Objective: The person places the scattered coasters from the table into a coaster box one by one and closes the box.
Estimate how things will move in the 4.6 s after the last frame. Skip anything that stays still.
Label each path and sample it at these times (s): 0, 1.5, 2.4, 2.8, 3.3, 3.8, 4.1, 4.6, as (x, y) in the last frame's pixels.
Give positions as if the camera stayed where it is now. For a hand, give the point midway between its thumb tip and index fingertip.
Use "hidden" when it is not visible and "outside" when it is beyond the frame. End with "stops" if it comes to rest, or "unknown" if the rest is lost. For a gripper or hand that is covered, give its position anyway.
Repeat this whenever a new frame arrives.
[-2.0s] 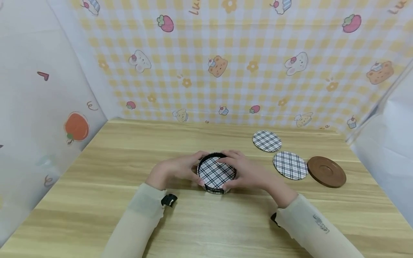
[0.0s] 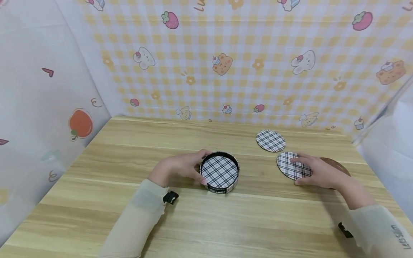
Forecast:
round plaid coaster: (294, 166) (291, 167) (288, 166) (279, 164) (262, 163) (242, 163) (230, 164) (220, 169)
right hand: (291, 173) (289, 173) (285, 172) (276, 171) (260, 169) (240, 170) (229, 172) (219, 177)

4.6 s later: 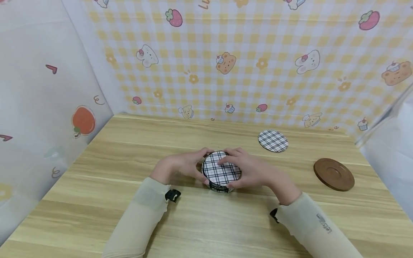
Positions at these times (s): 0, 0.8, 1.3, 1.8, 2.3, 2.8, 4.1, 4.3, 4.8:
right hand: (221, 176) (221, 176) (224, 173) (231, 171) (243, 162) (258, 152) (265, 143) stops

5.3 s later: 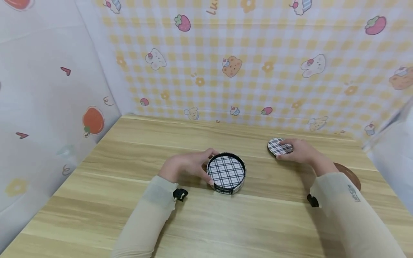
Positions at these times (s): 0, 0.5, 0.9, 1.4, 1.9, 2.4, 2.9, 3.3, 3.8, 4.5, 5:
round plaid coaster: (281, 148) (280, 146) (277, 146) (273, 148) (262, 152) (249, 157) (236, 164) (228, 168) (225, 170) stops
right hand: (276, 150) (274, 148) (272, 148) (267, 149) (256, 156) (243, 161) (231, 169) (225, 175) (222, 177) (225, 175) (258, 172)

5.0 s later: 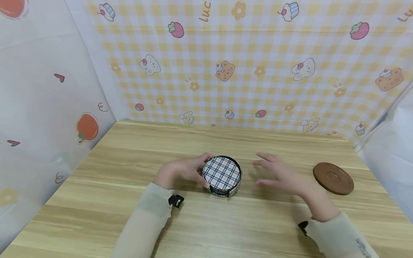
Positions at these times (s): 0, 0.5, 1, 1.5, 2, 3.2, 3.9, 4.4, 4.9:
round brown wooden lid: (333, 178) (333, 178) (332, 178) (332, 177) (331, 177) (326, 176) (313, 175) (300, 172) (285, 170)
right hand: (253, 173) (301, 172) (323, 176) (332, 186) (331, 185) (325, 185) (312, 183) (299, 181) (286, 180)

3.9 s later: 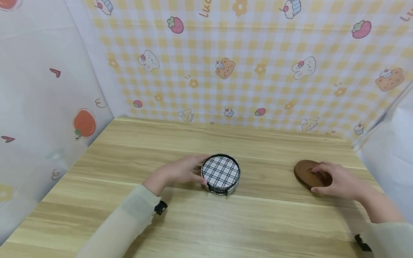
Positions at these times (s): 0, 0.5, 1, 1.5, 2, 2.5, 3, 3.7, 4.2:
round brown wooden lid: (313, 176) (300, 173) (286, 170) (273, 168) (261, 166) (247, 164) (231, 164) (220, 168) hidden
right hand: (310, 182) (298, 180) (284, 179) (272, 177) (259, 175) (246, 174) (230, 175) (219, 179) unknown

